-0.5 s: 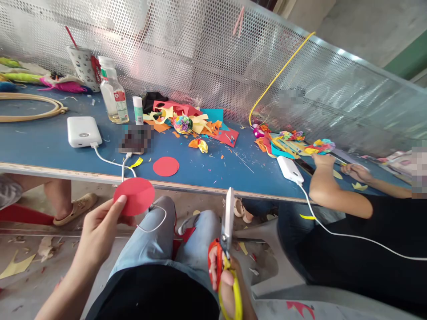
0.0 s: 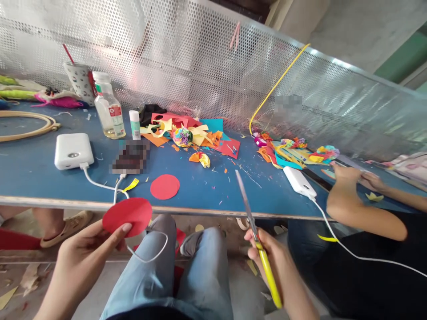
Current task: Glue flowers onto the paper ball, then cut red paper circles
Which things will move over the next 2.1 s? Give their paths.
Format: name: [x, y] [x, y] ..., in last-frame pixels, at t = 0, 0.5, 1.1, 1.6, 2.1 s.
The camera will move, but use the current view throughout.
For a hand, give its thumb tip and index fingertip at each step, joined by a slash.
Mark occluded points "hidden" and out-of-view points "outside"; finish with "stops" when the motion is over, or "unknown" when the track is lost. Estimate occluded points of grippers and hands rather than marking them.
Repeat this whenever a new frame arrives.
red paper circle: [127, 217] [151, 198] [169, 183] [175, 177] [174, 175]
scissors with yellow and red handles: [254, 233] [241, 172] [238, 176] stops
right hand: [243, 244]/[245, 242] [242, 179]/[244, 180] [239, 179]/[243, 180] stops

